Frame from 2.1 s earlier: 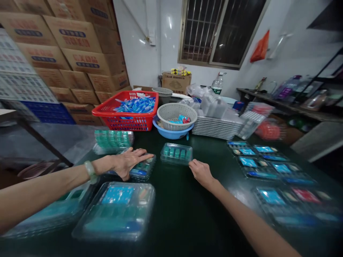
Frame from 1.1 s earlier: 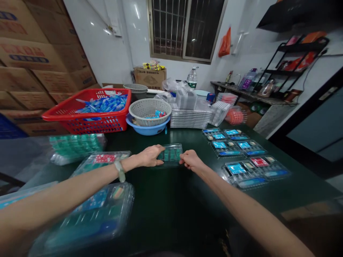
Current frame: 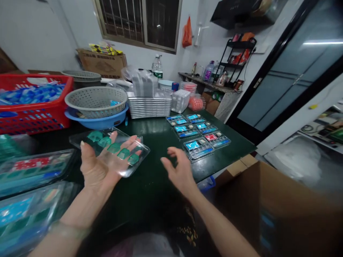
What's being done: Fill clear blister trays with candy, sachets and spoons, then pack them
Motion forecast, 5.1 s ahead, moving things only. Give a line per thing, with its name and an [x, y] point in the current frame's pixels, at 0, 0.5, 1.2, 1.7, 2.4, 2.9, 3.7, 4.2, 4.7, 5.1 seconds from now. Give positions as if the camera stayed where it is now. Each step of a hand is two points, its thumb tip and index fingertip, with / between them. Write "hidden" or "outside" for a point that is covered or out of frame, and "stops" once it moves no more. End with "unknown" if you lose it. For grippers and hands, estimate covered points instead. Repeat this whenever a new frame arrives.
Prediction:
clear blister tray with blue sachet and spoon: [198, 148] [174, 157] [164, 161] [161, 162] [130, 145] [80, 135] [22, 173] stops
clear blister tray with blue sachet and spoon: [185, 131] [185, 131] [185, 131] [185, 131] [185, 131] [185, 134] [166, 163] [163, 166] stops
clear lid with green candies: [111, 148] [139, 146] [158, 159] [159, 161] [130, 144] [80, 133] [22, 171] stops
left hand: [87, 141]/[118, 131] [125, 128]/[148, 132] [177, 171]/[166, 149] [173, 176]/[171, 151] [138, 153]/[147, 131] [83, 149]/[97, 118] [101, 169]/[115, 140] [103, 151]/[107, 140] [107, 183]/[110, 174] [125, 162]/[122, 154]
right hand: [166, 157]/[167, 151] [162, 175]/[164, 163] [180, 173]/[181, 164] [178, 175]/[180, 166] [188, 148]/[188, 142] [183, 143]/[183, 137] [164, 188]/[161, 175] [129, 159]/[129, 161] [130, 159]/[133, 161] [127, 158]/[129, 158]

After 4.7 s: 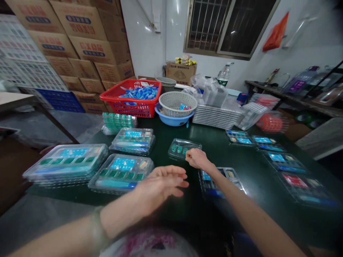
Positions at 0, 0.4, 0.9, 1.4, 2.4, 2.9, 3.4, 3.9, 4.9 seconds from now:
clear blister tray with blue sachet and spoon: [221, 182] [221, 182] [221, 182] [221, 182] [224, 177] [200, 169] [133, 143] [131, 137] [131, 137]
clear blister tray with blue sachet and spoon: [239, 138] [239, 138] [239, 138] [239, 138] [239, 138] [239, 138] [239, 138] [239, 137] [232, 175]
clear lid with green candies: [185, 149] [186, 147] [182, 154] [183, 163] [221, 173] [200, 167] [133, 142] [131, 135] [131, 135]
clear lid with green candies: hidden hidden hidden hidden [186, 155] [186, 155] [186, 155] [186, 155] [188, 161]
left hand: [184, 175]/[184, 168] [189, 161]/[186, 151] [172, 148]/[181, 149] [171, 149]/[186, 140] [247, 200]/[233, 167] [205, 190]/[218, 152] [137, 151]/[149, 128] [166, 153]/[178, 135] [174, 166]/[192, 150]
right hand: [188, 157]/[189, 160] [188, 155]/[188, 157] [185, 171]/[183, 172] [206, 202]/[203, 196] [258, 206]/[253, 201] [257, 211]/[256, 200] [225, 191]/[225, 186] [228, 146]/[228, 141] [197, 183]/[195, 174]

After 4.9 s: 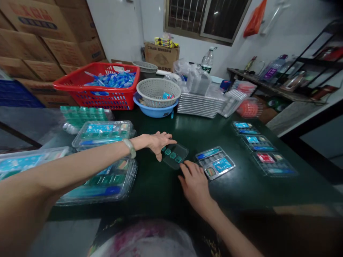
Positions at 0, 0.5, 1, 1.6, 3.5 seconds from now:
clear blister tray with blue sachet and spoon: [215, 162] [215, 162] [215, 162] [215, 162] [212, 177]
clear lid with green candies: [174, 154] [170, 156] [180, 154] [223, 151] [210, 176]
left hand: [159, 162]/[177, 142] [157, 167]/[173, 147] [165, 148]/[172, 138] [221, 156]/[214, 159] [202, 166]/[193, 175]
right hand: [183, 175]/[181, 166] [182, 172]/[179, 173] [196, 177]/[192, 177] [250, 156]/[246, 149] [221, 165]/[218, 154]

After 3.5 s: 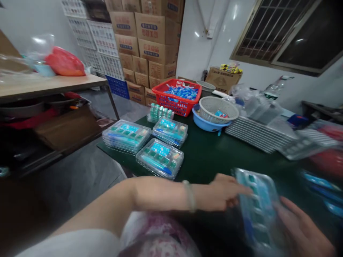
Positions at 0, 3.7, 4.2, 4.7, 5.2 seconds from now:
clear blister tray with blue sachet and spoon: [260, 212] hidden hidden [165, 146] [165, 146]
clear blister tray with red sachet and spoon: outside outside outside [252, 195] [248, 196]
clear lid with green candies: [259, 209] hidden hidden [165, 145] [165, 145]
clear lid with green candies: hidden [226, 141] [218, 143] [232, 147] [219, 171]
clear lids with green candies: hidden [230, 142] [222, 145] [235, 148] [244, 158]
left hand: [255, 191]/[242, 194] [213, 137]/[213, 131] [210, 140]/[209, 135] [218, 143]/[216, 139] [204, 156]/[200, 156]
right hand: [279, 206]/[275, 192] [243, 157]/[242, 153] outside/[342, 244] [250, 196]/[258, 185] [235, 200]/[235, 192]

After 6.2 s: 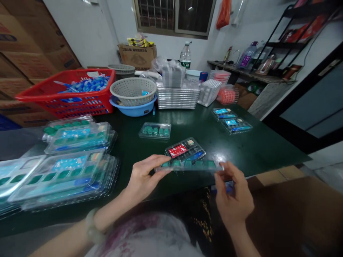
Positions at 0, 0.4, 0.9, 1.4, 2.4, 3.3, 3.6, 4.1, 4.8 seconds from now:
clear blister tray with red sachet and spoon: [185, 151] [185, 151] [185, 151] [185, 151] [185, 151] [164, 165] [144, 165] stops
clear blister tray with blue sachet and spoon: [236, 125] [236, 125] [236, 125] [236, 125] [236, 125] [236, 125] [235, 124] [216, 137] [207, 147]
clear lid with green candies: [190, 165] [186, 150] [188, 138] [188, 134] [187, 150] [164, 163] [144, 163] stops
clear lid with green candies: [155, 131] [155, 131] [155, 131] [155, 131] [155, 131] [155, 131] [155, 131] [154, 129] [147, 132]
left hand: [170, 169]/[172, 160] [175, 153]/[175, 152] [174, 128]/[172, 126] [174, 123]/[173, 118] [201, 158]/[194, 138] [169, 184]/[178, 153] [156, 153]/[158, 139] [156, 139]/[157, 134] [167, 154]/[160, 145]
right hand: [217, 176]/[224, 162] [212, 155]/[212, 148] [203, 170]/[203, 161] [202, 156]/[200, 158] [201, 176]/[199, 168] [207, 149]/[206, 144] [222, 130]/[225, 125] [206, 146]/[207, 142] [158, 136]/[160, 139]

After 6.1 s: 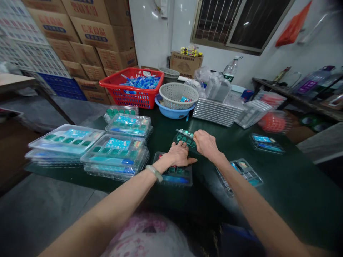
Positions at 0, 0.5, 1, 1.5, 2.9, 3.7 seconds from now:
clear lid with green candies: [187, 139] [190, 142] [204, 152] [236, 154] [244, 161] [209, 153]
left hand: [199, 159]/[190, 151] [188, 151]/[188, 130] [200, 134]/[218, 136] [254, 143]/[251, 149] [265, 173]/[257, 156] [209, 133]/[228, 143]
right hand: [197, 138]/[195, 139] [198, 165]/[195, 168] [229, 202]/[237, 194] [267, 194]/[266, 189] [268, 196]/[264, 191] [259, 164]/[254, 162]

